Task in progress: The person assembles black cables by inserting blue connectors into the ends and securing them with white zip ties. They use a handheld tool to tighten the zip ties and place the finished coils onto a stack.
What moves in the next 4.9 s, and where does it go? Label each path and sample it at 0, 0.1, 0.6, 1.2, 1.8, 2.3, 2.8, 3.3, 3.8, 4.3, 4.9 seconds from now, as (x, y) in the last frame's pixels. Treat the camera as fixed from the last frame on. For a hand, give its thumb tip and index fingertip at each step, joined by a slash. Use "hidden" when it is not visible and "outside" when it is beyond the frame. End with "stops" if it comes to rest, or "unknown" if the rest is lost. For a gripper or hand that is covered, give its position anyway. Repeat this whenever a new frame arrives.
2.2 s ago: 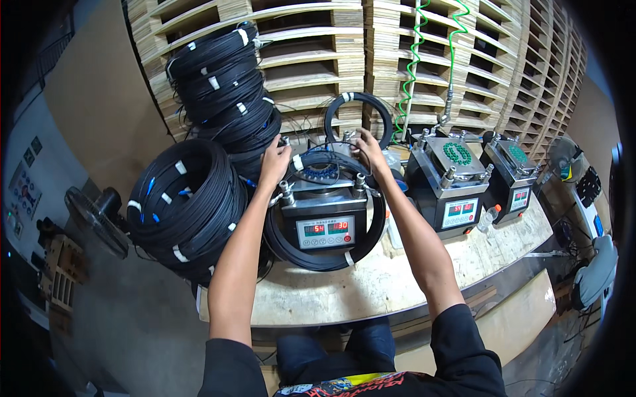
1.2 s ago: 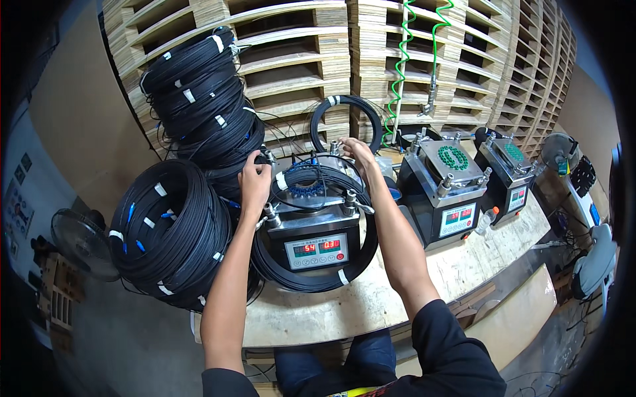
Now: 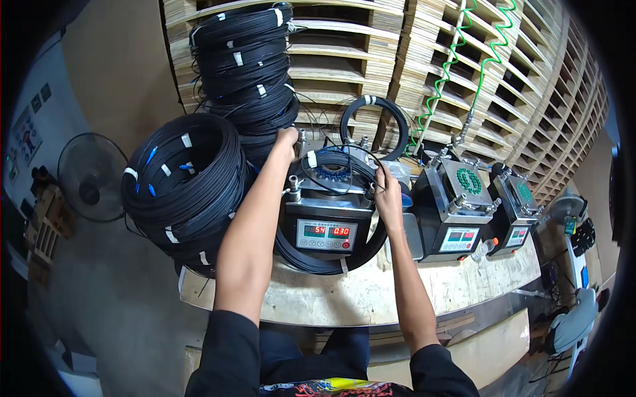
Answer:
left hand: (284, 129)/(289, 129) (288, 126)/(293, 125) (282, 128)/(282, 129) (281, 113)/(283, 105) (277, 194)/(280, 180) (292, 195)/(286, 181) (296, 203)/(284, 178) (301, 198)/(280, 167) (301, 197)/(281, 168) (296, 198)/(279, 171) (301, 168)/(296, 148)
right hand: (370, 166)/(368, 158) (375, 168)/(374, 160) (371, 168)/(367, 163) (372, 167)/(369, 164) (374, 167)/(368, 164) (379, 172)/(377, 165) (375, 195)/(383, 189) (371, 200)/(381, 191) (359, 180)/(361, 171) (337, 141)/(337, 146) (336, 143)/(334, 138)

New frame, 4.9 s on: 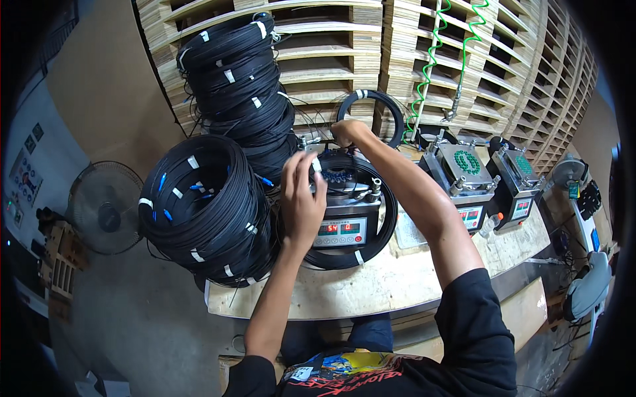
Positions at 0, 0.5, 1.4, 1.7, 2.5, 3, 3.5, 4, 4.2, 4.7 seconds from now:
black cable coil with blue connectors: (340, 213) (340, 213) (340, 213) (340, 213) (339, 213) (338, 213) (337, 210) (340, 211) (342, 207) (344, 275)
left hand: (318, 174)/(312, 156) (321, 146)/(321, 142) (325, 144)/(330, 140) (323, 148)/(323, 142) (325, 201)/(316, 190) (285, 244)/(273, 214) (300, 230)/(273, 207) (292, 228)/(275, 207) (293, 220)/(276, 195) (293, 290)/(278, 265)
right hand: (346, 144)/(344, 139) (344, 145)/(343, 143) (343, 145)/(342, 136) (342, 146)/(342, 139) (358, 193)/(368, 191) (389, 207)/(400, 194) (387, 198)/(393, 182) (385, 202)/(392, 179) (391, 200)/(397, 179) (398, 266)/(404, 243)

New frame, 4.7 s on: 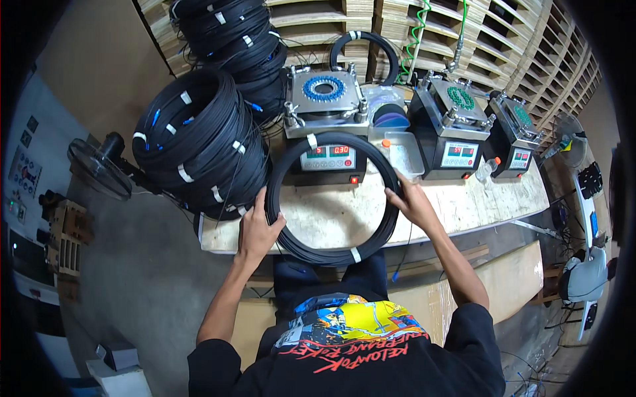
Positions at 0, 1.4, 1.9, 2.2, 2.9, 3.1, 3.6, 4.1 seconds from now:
black cable coil with blue connectors: (333, 198) (334, 236) stops
square metal fixture plate with blue ring: (323, 90) (324, 88) (302, 63) (294, 56) (290, 60) (292, 58) (290, 60) (293, 56)
metal spray gun on green hose: (455, 60) (455, 60) (455, 60) (455, 60) (455, 60) (455, 60) (457, 48) (423, 19)
left hand: (280, 214)/(266, 187) (309, 90)/(295, 85) (295, 84)/(291, 80) (289, 87)/(287, 83) (280, 86)/(262, 79) (274, 89)/(252, 75) (269, 98)/(267, 79) (277, 93)/(274, 73)
right hand: (388, 192)/(394, 169) (348, 86)/(354, 97) (316, 39)/(320, 50) (295, 41)/(301, 40) (434, 67)/(430, 65) (458, 64)/(457, 62) (445, 58)/(455, 54) (420, 42)/(423, 35)

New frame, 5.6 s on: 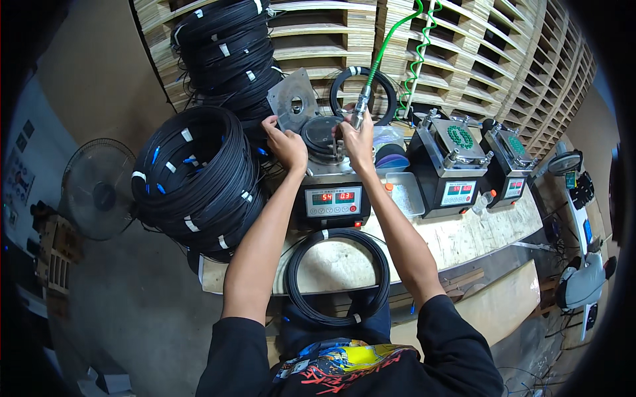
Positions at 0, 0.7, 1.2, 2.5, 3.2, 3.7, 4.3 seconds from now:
metal spray gun on green hose: (352, 124) (340, 117) (335, 105) (434, 129) (411, 104) (367, 116) (429, 123)
dark round polishing pad: (324, 134) (324, 134) (324, 134) (336, 134) (329, 116) (316, 96) (329, 135)
left hand: (284, 131)/(275, 118) (283, 136)/(274, 122) (282, 135)/(275, 121) (333, 146)/(334, 134) (322, 133)/(331, 126) (310, 108)/(315, 83) (327, 153)/(329, 142)
right hand: (343, 123)/(348, 110) (332, 119)/(338, 107) (334, 107)/(338, 98) (403, 127)/(406, 119) (382, 106)/(384, 97) (350, 118)/(354, 109) (406, 120)/(411, 109)

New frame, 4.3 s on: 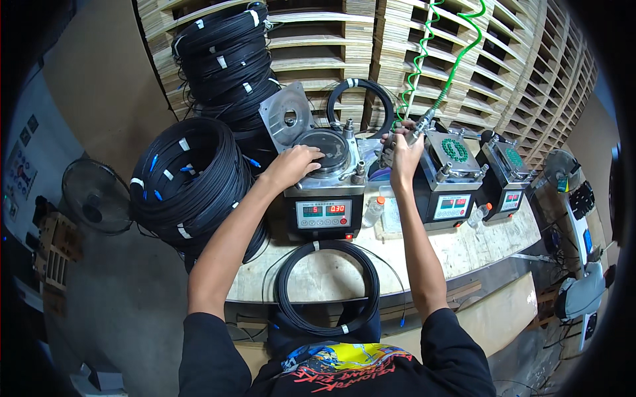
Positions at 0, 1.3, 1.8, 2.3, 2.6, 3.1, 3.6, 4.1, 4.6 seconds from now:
metal spray gun on green hose: (405, 140) (451, 108) (431, 98) stops
clear bottle with orange cap: (374, 211) (374, 211) (375, 210) (385, 192) (382, 139) (346, 132) (309, 130) (331, 113) (311, 130)
left hand: (318, 166)/(321, 154) (307, 147)/(319, 135) (281, 134)/(289, 122) (282, 142)/(280, 124) (283, 143)/(283, 129) stops
right hand: (397, 134)/(403, 123) (444, 106)/(445, 97) (377, 218)/(384, 200) (387, 190)/(395, 180) (378, 149)/(384, 133) (357, 131)/(346, 125) (312, 136)/(304, 131) (333, 119)/(324, 114) (312, 138)/(304, 135)

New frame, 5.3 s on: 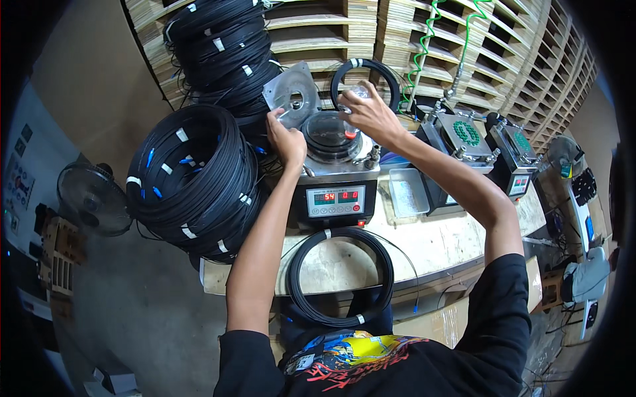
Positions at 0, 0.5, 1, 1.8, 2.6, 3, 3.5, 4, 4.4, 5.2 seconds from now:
square metal fixture plate with blue ring: (292, 96) (291, 98) (289, 98) (340, 104) (330, 128) (330, 130) (337, 131) (331, 132) stops
clear bottle with orange cap: (355, 111) (392, 134) (389, 189) stops
left hand: (288, 130)/(282, 112) (286, 128)/(268, 104) (284, 126)/(266, 113) (309, 123)/(325, 99) (301, 137)/(295, 134) (299, 131)/(297, 122) (329, 121)/(336, 97) (319, 107)/(311, 92) (320, 114)/(311, 93) (281, 254)/(289, 238)
right hand: (353, 119)/(343, 113) (381, 140)/(392, 131) (380, 195)/(390, 174) (368, 98)/(364, 99) (354, 126)/(358, 113) (360, 127)/(362, 115) (354, 133)/(348, 115) (345, 111)/(338, 96) (349, 114)/(340, 98) (387, 242)/(386, 232)

